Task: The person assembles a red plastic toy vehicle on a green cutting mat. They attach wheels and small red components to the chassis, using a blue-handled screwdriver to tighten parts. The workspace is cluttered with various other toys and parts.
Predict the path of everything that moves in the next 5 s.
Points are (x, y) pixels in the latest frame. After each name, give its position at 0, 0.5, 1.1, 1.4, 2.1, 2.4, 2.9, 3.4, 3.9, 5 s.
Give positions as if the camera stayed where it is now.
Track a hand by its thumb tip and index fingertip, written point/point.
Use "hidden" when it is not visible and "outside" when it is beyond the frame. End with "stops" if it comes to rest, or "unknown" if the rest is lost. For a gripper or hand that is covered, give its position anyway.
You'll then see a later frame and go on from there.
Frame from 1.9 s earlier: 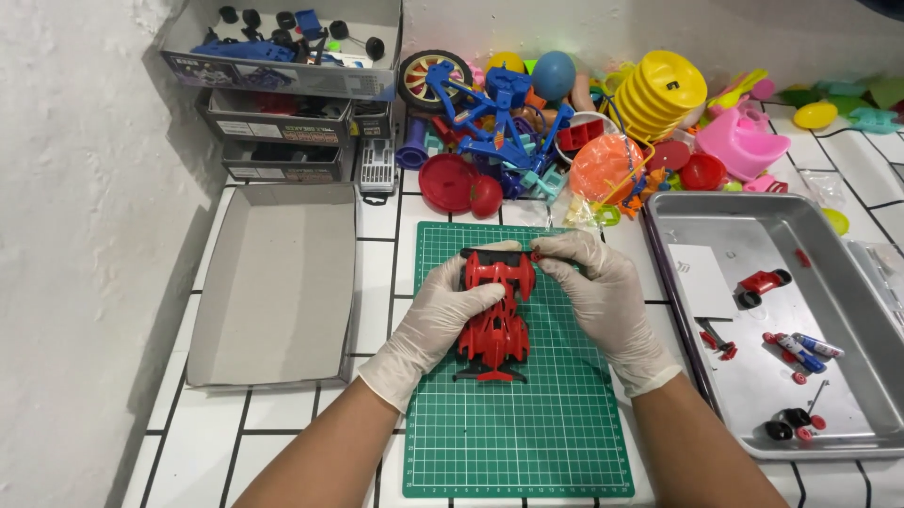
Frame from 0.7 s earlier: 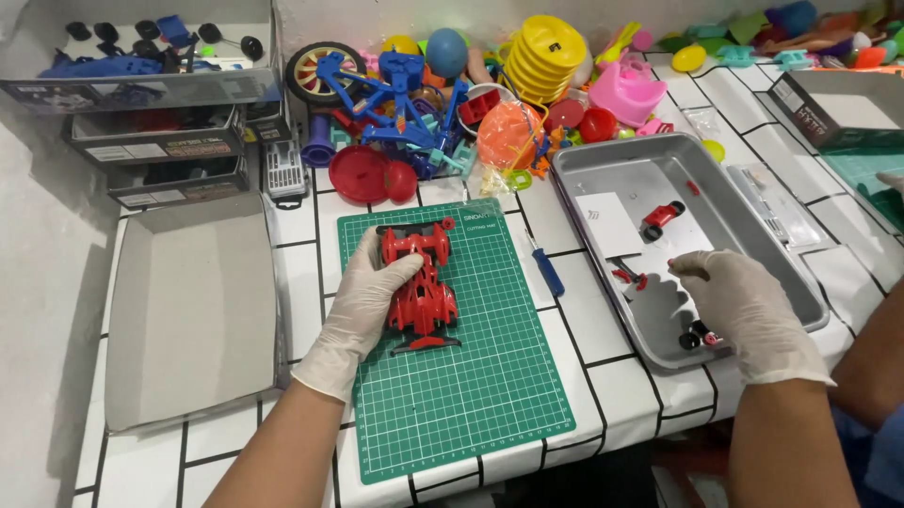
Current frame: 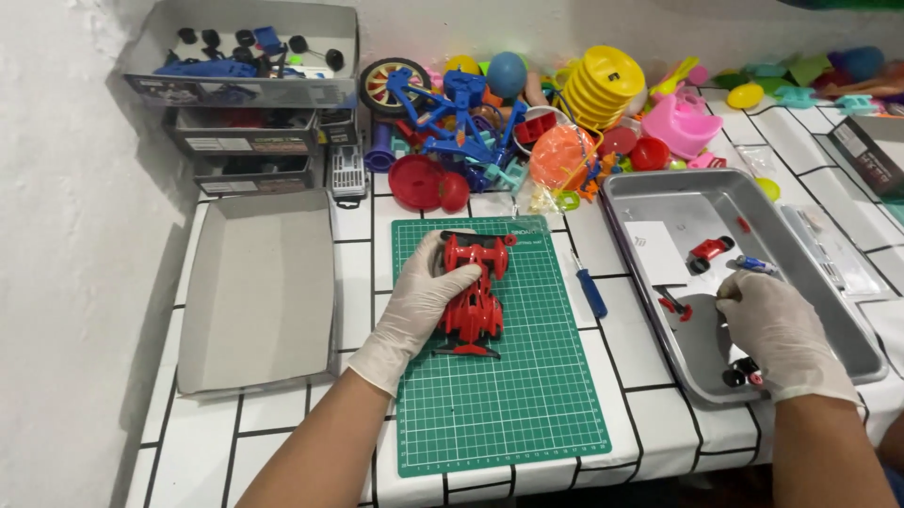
small red guide roller: (510, 240) (528, 261) hidden hidden hidden hidden hidden (500, 226) (496, 224) (478, 210)
small red guide roller: hidden hidden (474, 244) (471, 249) (470, 251) (471, 251) (465, 242) (431, 230) (435, 228) (418, 232)
left hand: (480, 267)/(468, 248) (492, 283)/(491, 259) (509, 296)/(502, 261) (511, 293)/(503, 259) (512, 297)/(504, 264) (513, 298)/(504, 262) (507, 289)/(497, 250) (484, 259)/(463, 232) (482, 255)/(457, 225) (468, 257)/(444, 236)
right hand: (728, 304)/(717, 304) (556, 253)/(550, 240) (486, 249)/(473, 230) (482, 255)/(469, 240) (484, 256)/(469, 246) (486, 256)/(473, 246) (486, 263)/(468, 230) (541, 239)/(520, 238) (591, 239)/(565, 220) (738, 326)/(755, 335)

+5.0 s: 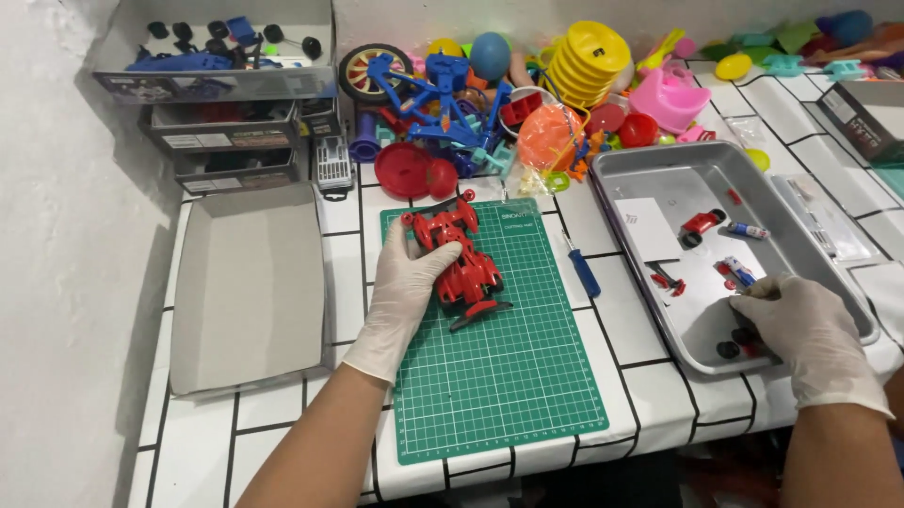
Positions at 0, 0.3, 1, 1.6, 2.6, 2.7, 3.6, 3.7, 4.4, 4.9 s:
small red guide roller: (468, 195) (452, 190) (408, 164) (416, 164) (420, 165) (421, 163) (371, 156) (368, 153) (399, 154) (404, 155)
small red guide roller: (407, 219) (395, 220) (360, 209) (362, 201) (365, 200) (364, 199) (324, 204) (322, 205) (344, 199) (348, 198)
small red guide roller: hidden hidden (504, 237) (496, 251) (489, 262) (489, 261) (452, 278) (453, 279) (484, 244) (484, 251)
left hand: (460, 243)/(435, 222) (444, 232)/(426, 218) (428, 217)/(408, 204) (429, 214)/(413, 202) (433, 218)/(414, 201) (433, 218)/(414, 202) (398, 206)/(374, 194) (394, 205)/(371, 195) (416, 218)/(391, 198) (421, 216)/(394, 195)
right hand: (734, 299)/(751, 307) (746, 295)/(753, 309) (511, 235)/(500, 223) (496, 261)/(492, 240) (492, 268)/(484, 248) (492, 269)/(485, 248) (474, 288)/(468, 273) (464, 290)/(457, 273) (479, 257)/(486, 242) (479, 262)/(481, 240)

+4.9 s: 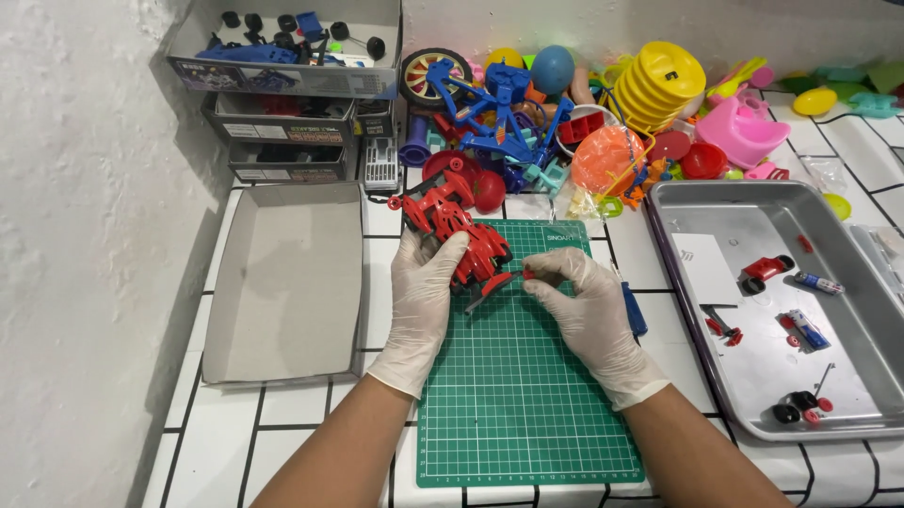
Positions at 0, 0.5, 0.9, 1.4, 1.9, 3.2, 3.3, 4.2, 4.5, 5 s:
small red guide roller: (528, 274) (525, 277) (522, 276) (524, 277) (522, 277) (520, 278) (519, 279) (545, 265) (538, 266) (526, 279)
right hand: (521, 284)/(526, 262) (517, 286)/(521, 263) (515, 286)/(518, 263) (516, 287)/(518, 264) (516, 289)/(517, 265) (511, 290)/(518, 268) (512, 290)/(517, 268) (536, 274)/(539, 265) (542, 269)/(538, 260) (518, 290)/(522, 268)

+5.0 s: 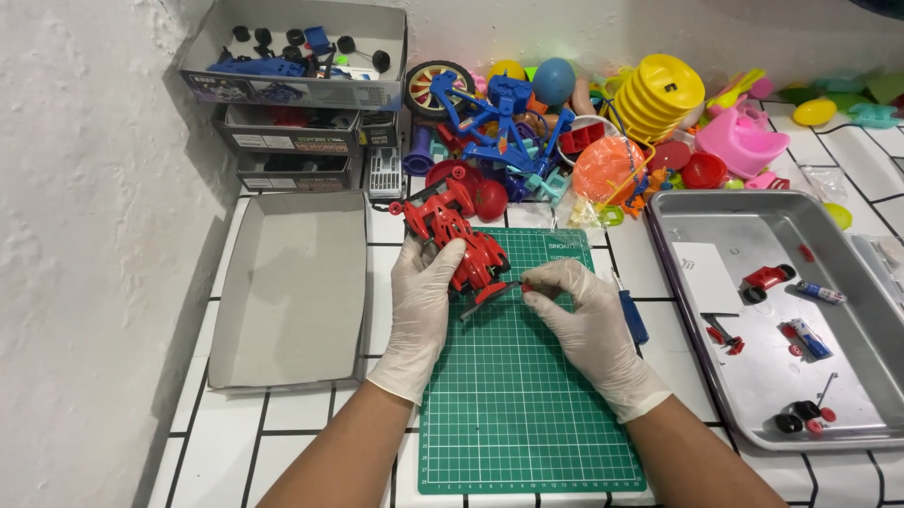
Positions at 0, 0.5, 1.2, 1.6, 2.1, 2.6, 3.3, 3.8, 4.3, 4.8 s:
small red guide roller: (459, 172) (464, 173) (461, 171) (461, 172) (457, 172) (421, 169) (432, 169) (459, 174) stops
small red guide roller: (395, 207) (399, 207) (397, 207) (396, 207) (394, 207) (367, 213) (376, 211) (395, 210) stops
small red guide roller: (527, 286) (523, 287) (523, 285) (522, 286) (521, 284) (505, 342) (525, 302) (533, 287) (525, 288) (524, 289)
left hand: (463, 239)/(440, 214) (465, 239)/(443, 215) (462, 240)/(440, 215) (461, 239)/(441, 215) (462, 236)/(439, 213) (442, 222)/(418, 208) (449, 230)/(426, 211) (462, 239)/(439, 214) stops
right hand: (519, 297)/(523, 276) (520, 295)/(519, 273) (523, 294)/(521, 271) (523, 293)/(519, 271) (517, 296)/(520, 272) (506, 332)/(505, 313) (522, 310)/(520, 287) (527, 299)/(530, 275) (523, 299)/(524, 279) (521, 298)/(523, 278)

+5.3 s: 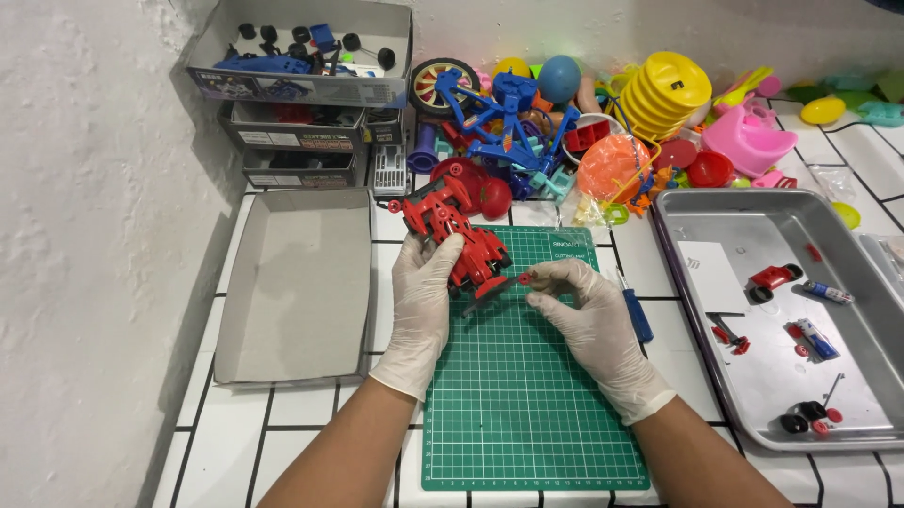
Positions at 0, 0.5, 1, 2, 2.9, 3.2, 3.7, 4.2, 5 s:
small red guide roller: (455, 169) (462, 169) (454, 169) (468, 169) (464, 180) (433, 191) (433, 196) (429, 194) (412, 197)
small red guide roller: (394, 206) (399, 204) (394, 207) (403, 209) (401, 225) (393, 244) (396, 253) (395, 254) (388, 257)
small red guide roller: (524, 279) (527, 281) (526, 277) (531, 280) (541, 268) (535, 254) (537, 253) (538, 250) (526, 238)
small red guide roller: (833, 415) (833, 415) (833, 415) (833, 415) (833, 415) (833, 415) (834, 414) (799, 370) (525, 291)
left hand: (460, 234)/(438, 213) (468, 236)/(446, 212) (461, 234)/(437, 212) (478, 239)/(451, 210) (479, 240)/(453, 218) (463, 240)/(438, 225) (460, 248)/(451, 231) (462, 250)/(446, 230) (458, 239)/(436, 229)
right hand: (522, 297)/(528, 271) (522, 293)/(528, 270) (521, 291)/(530, 268) (531, 281)/(531, 260) (580, 263)/(577, 241) (662, 321)/(667, 294) (845, 417)/(854, 431) (796, 375)/(801, 372) (519, 303)/(522, 276)

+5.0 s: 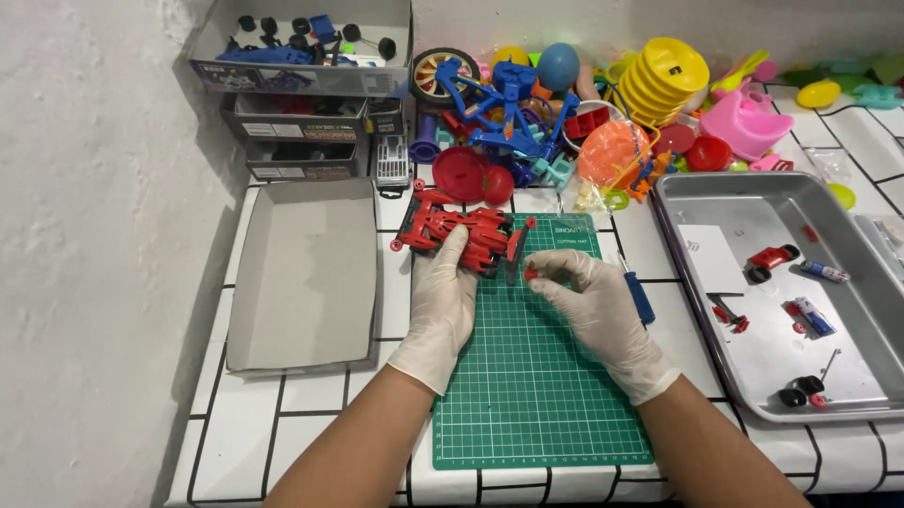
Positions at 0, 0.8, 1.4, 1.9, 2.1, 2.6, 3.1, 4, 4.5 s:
small red guide roller: (418, 185) (419, 181) (418, 179) (398, 178) (399, 180) (423, 176) (510, 208) (537, 210) (555, 224)
small red guide roller: (395, 244) (396, 244) (394, 243) (380, 242) (381, 243) (389, 230) (459, 223) (472, 220) (491, 226)
small red guide roller: (531, 223) (534, 220) (534, 219) (515, 206) (518, 207) (529, 229) (566, 312) (565, 330) (567, 347)
small red guide roller: (531, 275) (513, 285) (513, 285) (501, 271) (503, 272) (498, 290) (496, 336) (499, 345) (500, 355)
left hand: (465, 225)/(442, 216) (466, 224)/(441, 217) (465, 225)/(441, 219) (445, 217)/(422, 214) (446, 218)/(425, 217) (457, 216)/(437, 211) (507, 253)/(507, 239) (521, 266)/(515, 241) (553, 282)/(538, 248)
right hand: (526, 287)/(528, 260) (510, 294)/(509, 274) (510, 293)/(509, 272) (516, 293)/(529, 278) (507, 298)/(519, 263) (544, 308)/(552, 287) (860, 367)/(827, 349) (832, 325)/(828, 331) (582, 230)/(586, 210)

